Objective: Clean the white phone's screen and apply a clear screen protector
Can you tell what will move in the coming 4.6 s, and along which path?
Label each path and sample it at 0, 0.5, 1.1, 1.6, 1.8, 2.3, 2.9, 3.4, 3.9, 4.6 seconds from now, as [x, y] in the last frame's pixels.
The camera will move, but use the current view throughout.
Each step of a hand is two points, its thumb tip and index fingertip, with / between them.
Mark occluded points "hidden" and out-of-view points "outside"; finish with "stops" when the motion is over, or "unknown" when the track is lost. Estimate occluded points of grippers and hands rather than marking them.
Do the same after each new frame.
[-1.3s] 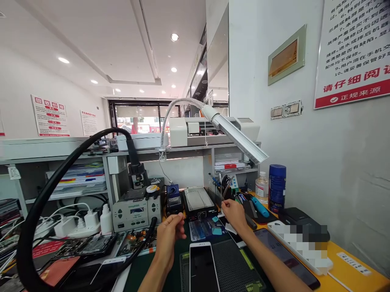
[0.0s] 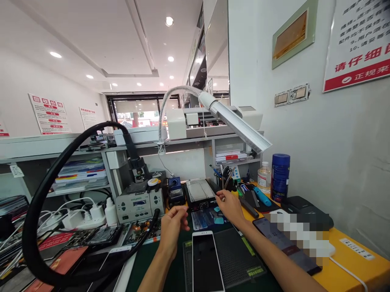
white phone: [207, 261] [208, 263] [214, 248] [211, 264] [209, 247] [210, 254] [211, 259] stops
white cleaning wipe: [237, 207] [237, 207] [237, 207] [237, 207] [237, 207] [237, 207] [237, 207] [232, 217] [217, 238] [221, 262]
left hand: [188, 207]/[188, 211] [196, 233]/[204, 222] [215, 266]/[224, 258] [202, 280]/[212, 246] [217, 275]/[208, 239] [219, 280]/[203, 258] [224, 263]/[210, 239] [182, 223]/[181, 226] [178, 227]/[179, 230] [178, 230]/[179, 235]
right hand: [218, 196]/[217, 195] [217, 198]/[215, 195] [222, 197]/[218, 193] [225, 196]/[222, 192] [225, 195]/[222, 192] [224, 196]/[221, 193] [234, 203]/[235, 202] [229, 218]/[232, 219] [226, 238]/[226, 239] [231, 263]/[232, 263]

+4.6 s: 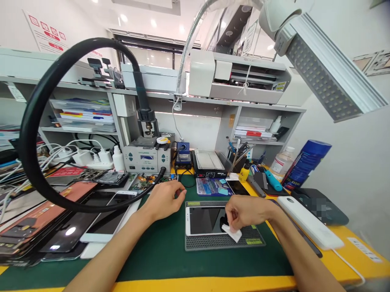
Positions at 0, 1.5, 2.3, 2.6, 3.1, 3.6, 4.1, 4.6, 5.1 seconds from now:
white cleaning wipe: [232, 233] [210, 208] [191, 224] [197, 227] [212, 211] [185, 214] [191, 228] [225, 211] [234, 224]
right hand: [233, 231]/[232, 230] [212, 206]/[215, 209] [198, 221]/[201, 225] [200, 221]/[206, 224] [213, 206]/[217, 209] [192, 210]/[193, 217] [197, 225]/[199, 230] [227, 212]/[229, 213] [236, 225]/[236, 223]

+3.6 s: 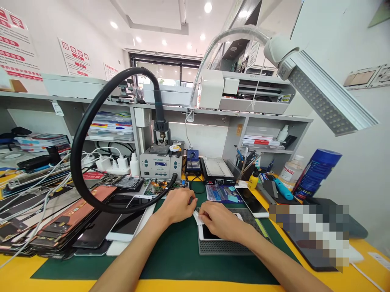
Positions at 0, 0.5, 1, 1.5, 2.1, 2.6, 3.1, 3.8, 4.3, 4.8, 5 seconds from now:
white cleaning wipe: [198, 218] [210, 232] [245, 218] [252, 230] [212, 242] [254, 183] [248, 217] [256, 185] [212, 229] [256, 193] [258, 188]
right hand: [205, 215]/[206, 222] [210, 229]/[212, 234] [239, 218]/[241, 219] [248, 231]/[248, 230] [209, 236]/[212, 246] [247, 184]/[247, 187] [245, 218]/[243, 220] [254, 189]/[254, 190] [214, 229]/[215, 235] [254, 194]/[252, 197] [257, 189]/[255, 192]

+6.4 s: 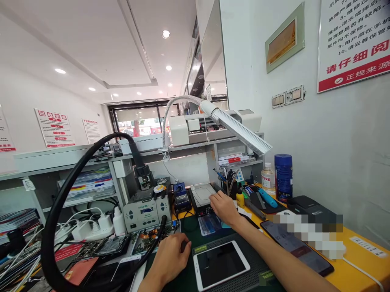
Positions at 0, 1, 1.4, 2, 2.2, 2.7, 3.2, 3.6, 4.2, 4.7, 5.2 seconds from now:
clear screen protector: [204, 194] [171, 211] [176, 212] [181, 217] [181, 217] [183, 219] [186, 219] [187, 219] [190, 219] [188, 215] [194, 205]
clear plastic sleeve: [204, 194] [170, 209] [175, 211] [179, 215] [180, 215] [182, 217] [185, 217] [186, 217] [189, 222] [186, 226] [151, 223]
left hand: [189, 242]/[189, 249] [176, 216]/[181, 214] [178, 216]/[183, 215] [179, 218]/[187, 217] [179, 218]/[185, 216] [178, 219]/[181, 216] [182, 220]/[185, 216] [183, 223]/[184, 218] [181, 224]/[180, 212] [179, 224]/[175, 209] [147, 235]/[144, 231]
right hand: [212, 200]/[209, 200] [199, 226]/[195, 216] [197, 223]/[195, 217] [197, 216]/[196, 220] [197, 215]/[198, 225] [196, 216]/[193, 221] [196, 220]/[191, 217] [198, 218]/[192, 214] [199, 216]/[194, 214] [200, 216]/[196, 213] [204, 210]/[201, 206]

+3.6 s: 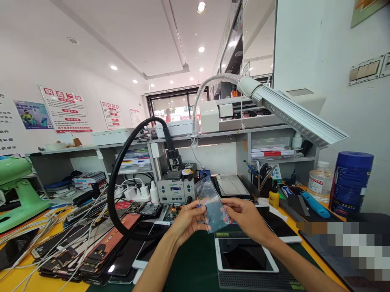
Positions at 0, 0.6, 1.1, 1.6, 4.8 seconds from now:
clear screen protector: [212, 204] [214, 205] [213, 201] [219, 193] [256, 171]
clear plastic sleeve: [211, 203] [212, 208] [209, 210] [178, 200] [165, 219]
left hand: [207, 207]/[208, 203] [206, 207]/[205, 196] [203, 207]/[200, 193] [175, 208]/[173, 205] [279, 279]/[279, 288]
right hand: [223, 206]/[217, 201] [224, 205]/[218, 201] [225, 205]/[221, 201] [230, 200]/[227, 195] [263, 177]/[262, 175]

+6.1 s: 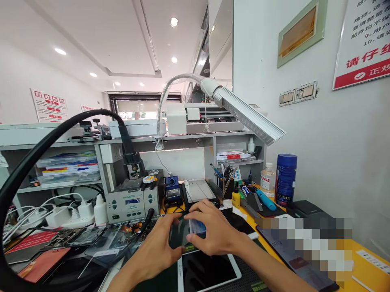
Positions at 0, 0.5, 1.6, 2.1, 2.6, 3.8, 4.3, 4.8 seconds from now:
clear screen protector: [188, 232] [191, 239] [204, 258] [206, 259] [207, 259] [206, 263] stops
left hand: [179, 247]/[182, 217] [179, 263]/[187, 220] [189, 281]/[188, 267] unknown
right hand: [190, 240]/[185, 221] [198, 261]/[186, 226] [219, 248]/[211, 237] [217, 243]/[214, 240] [219, 238]/[218, 240] [218, 247]/[219, 244] stops

